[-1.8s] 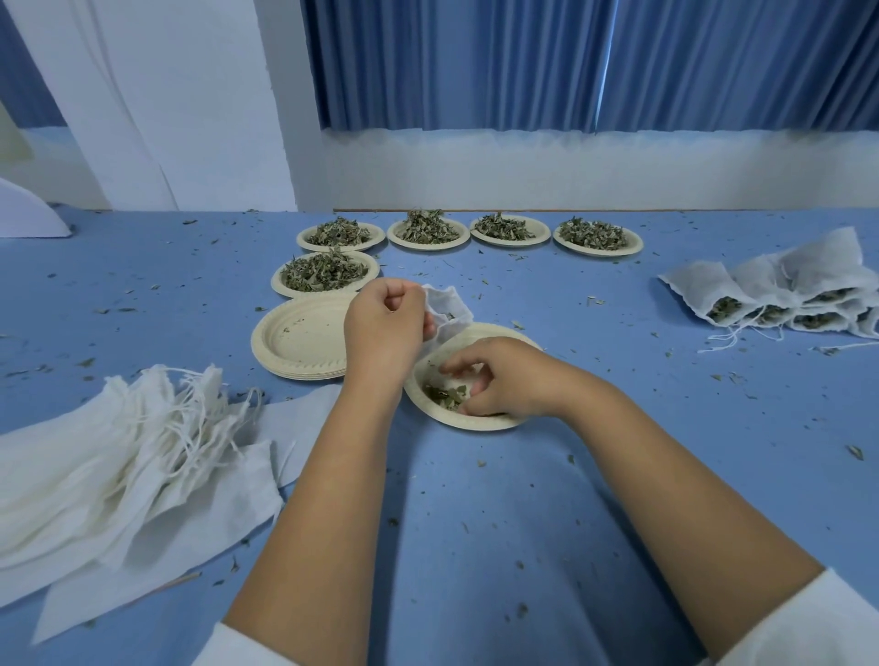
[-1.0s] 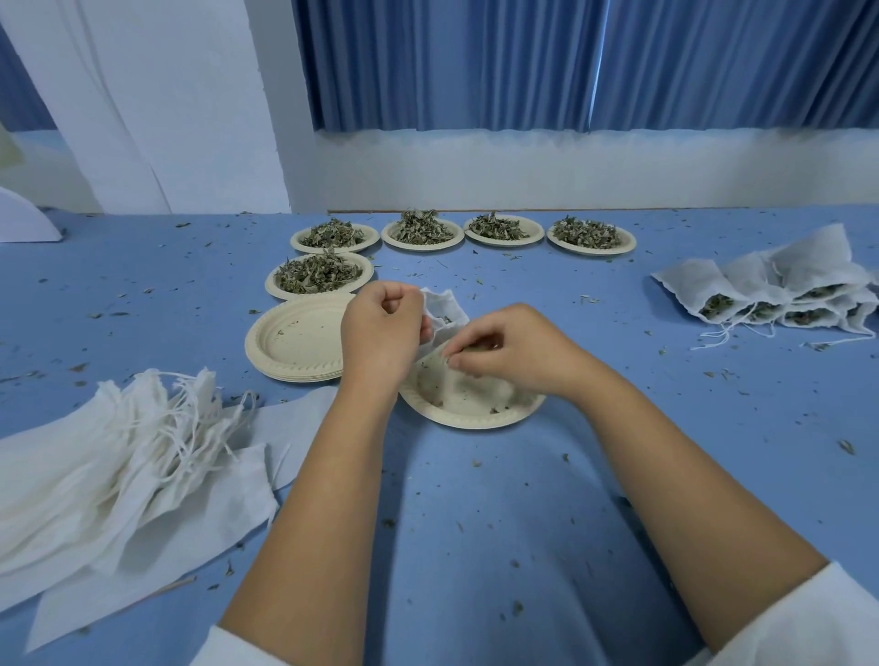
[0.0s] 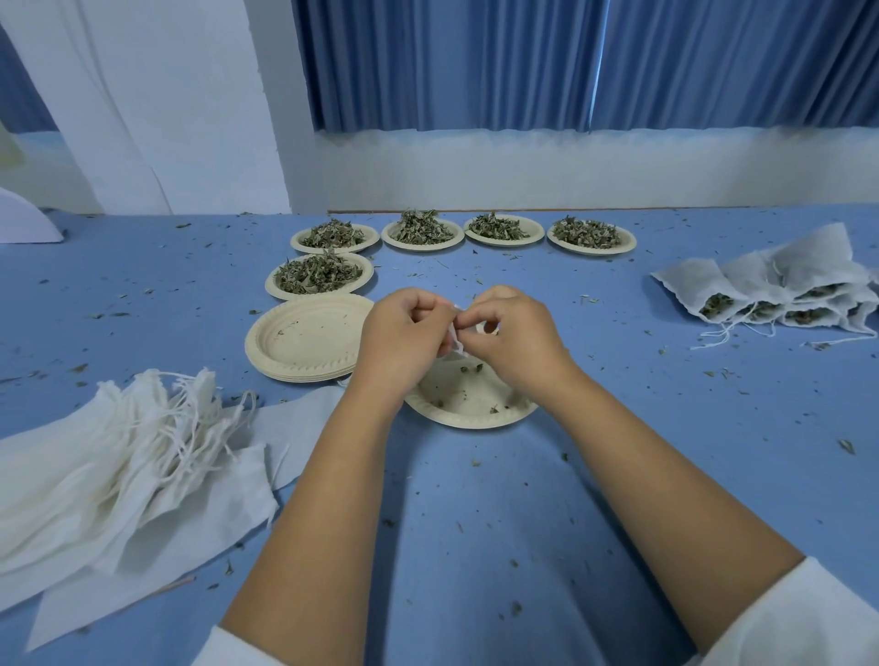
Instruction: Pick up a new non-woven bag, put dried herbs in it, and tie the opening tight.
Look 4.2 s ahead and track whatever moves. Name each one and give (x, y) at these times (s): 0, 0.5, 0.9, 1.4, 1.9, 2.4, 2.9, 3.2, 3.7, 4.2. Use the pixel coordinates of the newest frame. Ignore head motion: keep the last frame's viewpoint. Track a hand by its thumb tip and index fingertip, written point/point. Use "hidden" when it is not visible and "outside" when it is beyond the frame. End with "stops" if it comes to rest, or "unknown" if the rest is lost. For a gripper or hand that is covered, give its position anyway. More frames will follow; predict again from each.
white non-woven drawstring bag: (450, 336) (439, 314) (440, 315) (440, 317) (439, 316) (439, 318) (440, 319) (444, 330) (442, 315) (441, 316)
left hand: (445, 309)/(455, 313) (408, 299)/(423, 301) (407, 302)/(421, 301) (407, 302)/(422, 301) (405, 302)/(418, 300) (407, 301)/(420, 300) (415, 299)/(426, 301) (429, 301)/(441, 304) (414, 296)/(426, 295) (412, 298)/(427, 300)
right hand: (458, 332)/(450, 337) (490, 371)/(470, 370) (491, 365)/(450, 389) (484, 378)/(459, 404) (454, 409)/(441, 397) (446, 403)/(436, 413) (461, 322)/(454, 317) (449, 323)/(443, 309) (461, 321)/(468, 317) (447, 413)/(438, 414)

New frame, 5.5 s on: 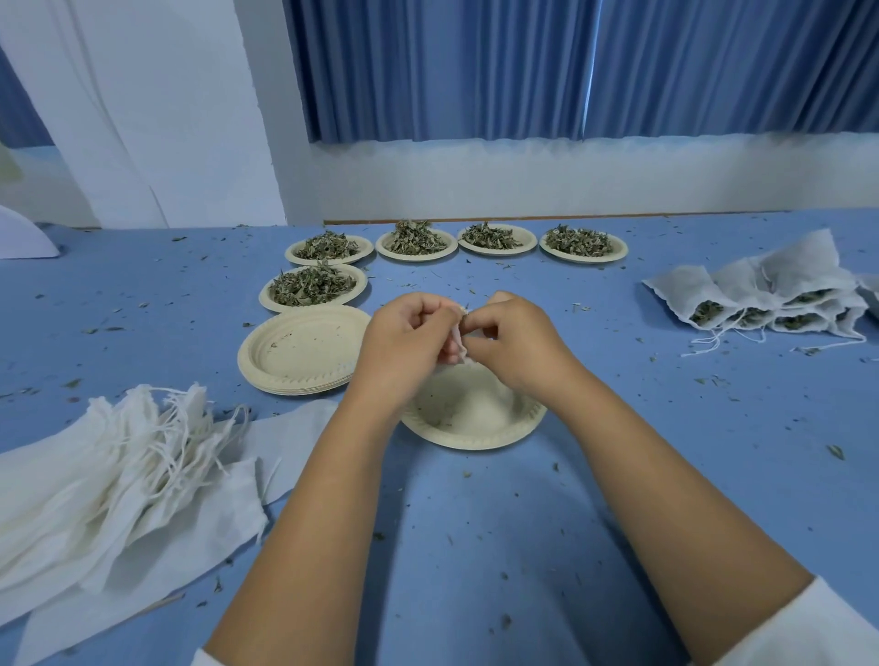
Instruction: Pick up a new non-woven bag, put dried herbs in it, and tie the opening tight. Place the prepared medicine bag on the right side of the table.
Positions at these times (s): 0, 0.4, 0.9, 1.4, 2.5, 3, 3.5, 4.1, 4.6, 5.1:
white non-woven drawstring bag: (457, 334) (464, 324) (557, 279) (635, 286) (643, 291) stops
beige paper plate: (470, 394) (470, 394) (470, 394) (470, 394) (470, 394) (470, 394) (470, 394) (469, 397) (447, 354) (346, 323)
beige paper plate with herbs: (496, 240) (496, 240) (496, 240) (496, 240) (496, 240) (496, 240) (496, 240) (499, 276) (511, 305) (471, 336)
clump of dried green herbs: (489, 236) (489, 236) (489, 236) (489, 236) (489, 236) (489, 236) (489, 236) (487, 272) (506, 303) (472, 334)
left hand: (450, 314)/(461, 318) (438, 299)/(447, 297) (574, 294)/(581, 299) (648, 310)/(639, 312) (503, 277)/(509, 292) (475, 271)/(481, 278) (485, 289)/(490, 287) (491, 362)/(491, 350) (431, 312)/(431, 316) (281, 313)/(268, 315)
right hand: (458, 339)/(450, 348) (478, 307)/(491, 302) (594, 280)/(580, 295) (646, 320)/(655, 310) (510, 275)/(511, 274) (498, 259)/(494, 263) (501, 250)/(495, 254) (508, 287)/(506, 291) (532, 323)/(530, 326) (517, 340)/(513, 341)

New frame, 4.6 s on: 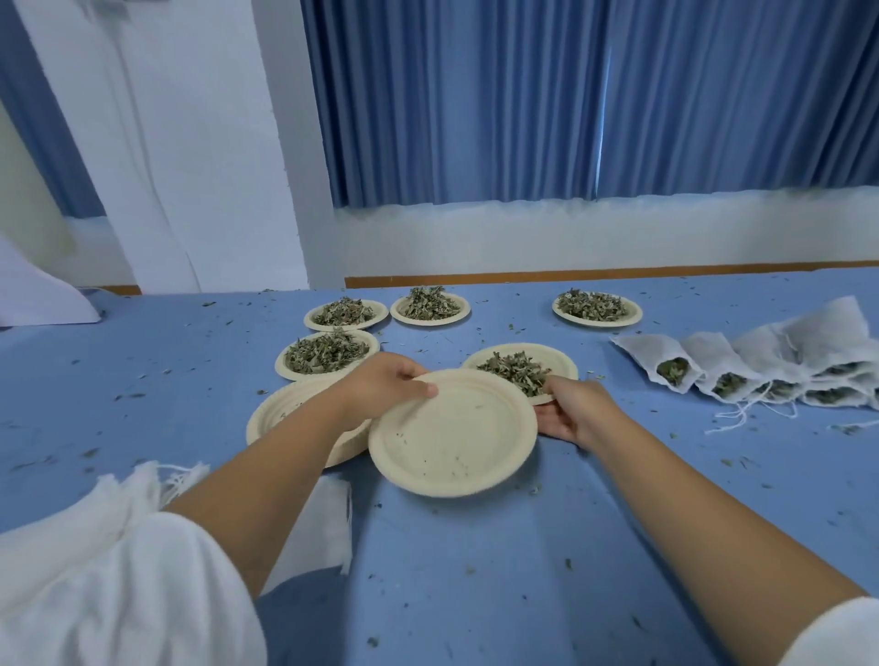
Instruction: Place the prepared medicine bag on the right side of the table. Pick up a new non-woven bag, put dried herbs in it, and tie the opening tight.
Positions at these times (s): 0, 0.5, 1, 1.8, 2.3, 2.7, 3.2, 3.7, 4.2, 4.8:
white non-woven drawstring bag: (313, 529) (313, 529) (313, 529) (313, 529) (313, 529) (319, 540) (380, 454) (403, 430) (400, 388) (413, 393)
beige paper plate: (452, 431) (352, 398) (331, 410) (301, 424) stops
beige paper plate with herbs: (521, 373) (480, 407) (455, 456) (457, 463) (450, 470) stops
clump of dried green herbs: (515, 372) (480, 406) (457, 456) (463, 466) (453, 473) stops
left hand: (437, 385)/(437, 389) (290, 385)/(276, 391) (275, 397)/(272, 381) (348, 416)/(342, 449) (323, 399)/(342, 387) (314, 399)/(334, 386) (382, 394)/(383, 401) (397, 372)/(394, 372) (416, 379)/(413, 381) (396, 379)/(412, 397)
right hand: (543, 394)/(541, 395) (527, 413)/(523, 414) (503, 437)/(506, 448) (508, 414)/(513, 438) (358, 482)/(352, 494) (329, 496)/(342, 493) (403, 397)/(407, 377) (440, 391)/(444, 390) (425, 384)/(436, 386) (492, 365)/(510, 336)

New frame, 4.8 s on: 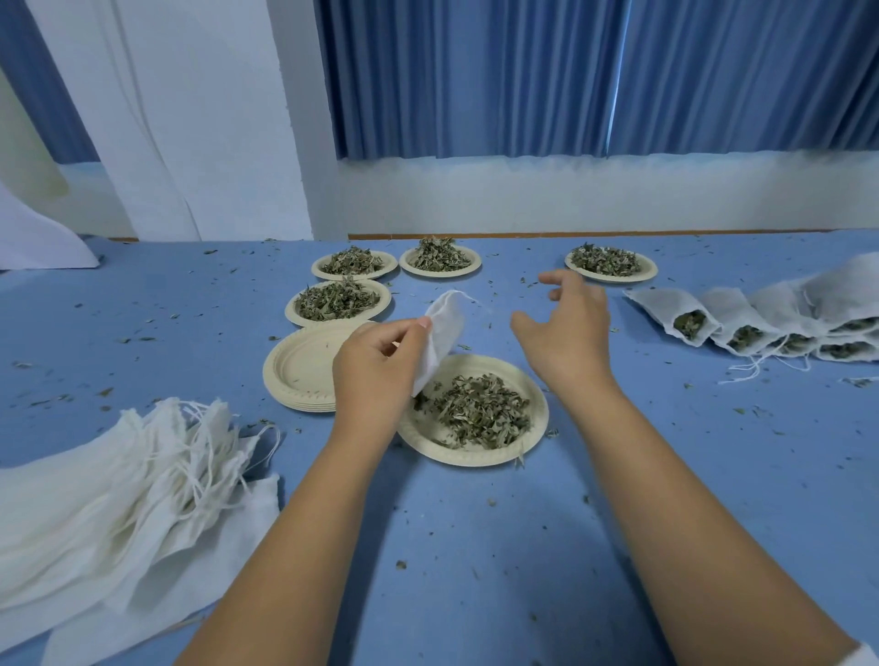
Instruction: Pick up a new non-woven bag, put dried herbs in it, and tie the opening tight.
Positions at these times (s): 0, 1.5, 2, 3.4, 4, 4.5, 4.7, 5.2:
white non-woven drawstring bag: (437, 334) (426, 349) (426, 353) (429, 367) (449, 364) (437, 358) (435, 362) (428, 355)
clump of dried green herbs: (479, 409) (465, 404) (474, 333) (451, 348) (461, 339) (444, 342) (438, 342) (428, 343)
left hand: (420, 320)/(436, 338) (413, 333)/(416, 335) (408, 338)/(423, 347) (431, 335)/(441, 335) (439, 330)/(449, 336) (413, 328)/(423, 331) (420, 327)/(429, 330) (403, 327)/(413, 331)
right hand: (516, 310)/(534, 281) (464, 414)/(461, 384) (463, 333)/(470, 319) (460, 341)/(460, 328) (453, 345)/(458, 346) (468, 330)/(473, 338) (458, 359)/(443, 362) (469, 353)/(472, 342)

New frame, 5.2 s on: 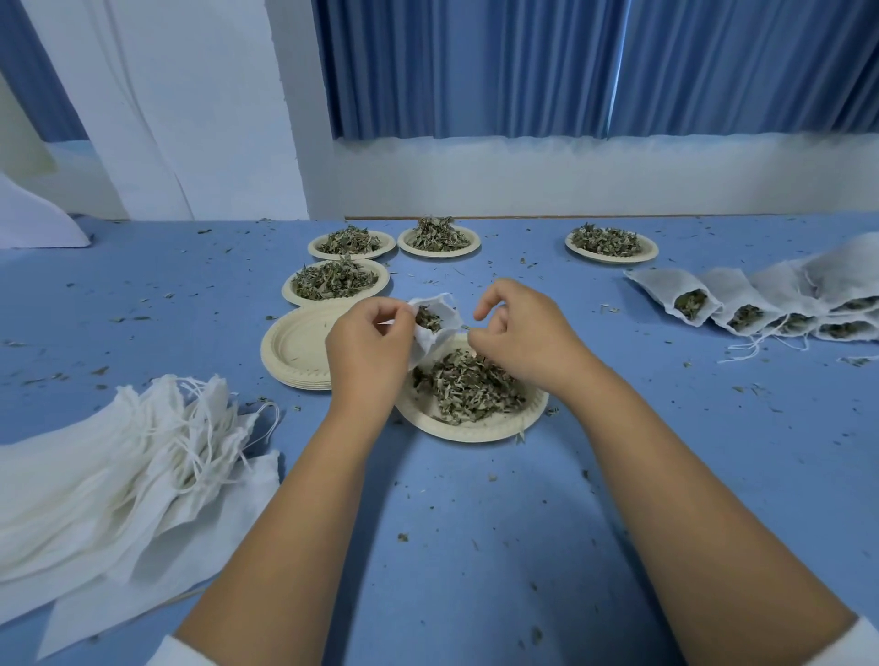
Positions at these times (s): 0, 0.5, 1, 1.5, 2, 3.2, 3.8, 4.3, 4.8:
white non-woven drawstring bag: (430, 327) (421, 315) (430, 327) (431, 338) (425, 340) (440, 344) (435, 323) (438, 331) (440, 338)
clump of dried green herbs: (429, 319) (464, 381) (472, 301) (453, 306) (445, 324) (467, 334) (450, 318) (452, 327) (453, 331)
left hand: (402, 304)/(413, 308) (390, 299)/(401, 303) (406, 303)/(416, 306) (418, 306)/(429, 309) (412, 303)/(426, 312) (440, 309)/(447, 312) (405, 304)/(415, 307) (423, 304)/(430, 309) (424, 309)/(432, 314)
right hand: (469, 331)/(473, 319) (459, 374)/(457, 361) (476, 280)/(475, 275) (460, 291)/(461, 282) (448, 319)/(450, 304) (449, 328)/(449, 331) (466, 312)/(473, 315) (454, 313)/(459, 314) (476, 313)/(449, 317)

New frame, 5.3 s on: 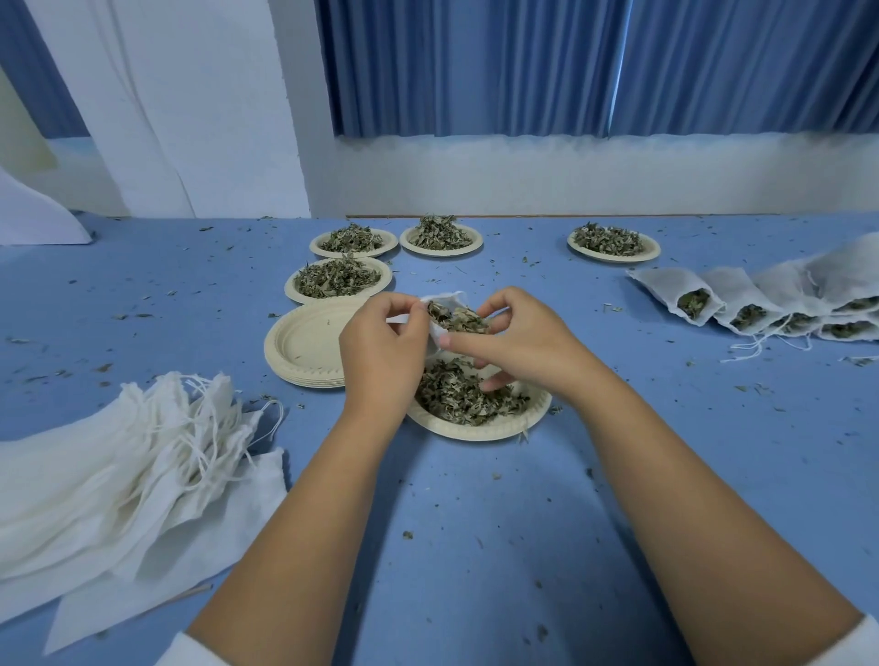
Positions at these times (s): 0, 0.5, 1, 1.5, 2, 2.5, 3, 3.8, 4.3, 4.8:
white non-woven drawstring bag: (442, 320) (456, 336) (448, 331) (439, 319) (437, 318) (452, 329) (446, 330) (417, 329) (443, 339) (419, 316)
clump of dried green herbs: (457, 320) hidden hidden hidden (462, 392) (473, 312) (451, 319) hidden hidden (445, 392)
left hand: (416, 303)/(423, 303) (446, 312)/(455, 315) (435, 303)/(446, 307) (413, 293)/(422, 298) (411, 295)/(418, 298) (440, 302)/(448, 306) (430, 300)/(440, 300) (454, 314)/(463, 317) (439, 311)/(448, 313) (391, 294)/(403, 294)
right hand: (439, 336)/(473, 318) (459, 323)/(453, 320) (467, 335)/(429, 325) (479, 330)/(459, 340) (467, 397)/(454, 393) (469, 289)/(477, 276) (458, 318)/(454, 312) (460, 326)/(462, 323) (470, 334)/(436, 331) (429, 404)/(421, 383)

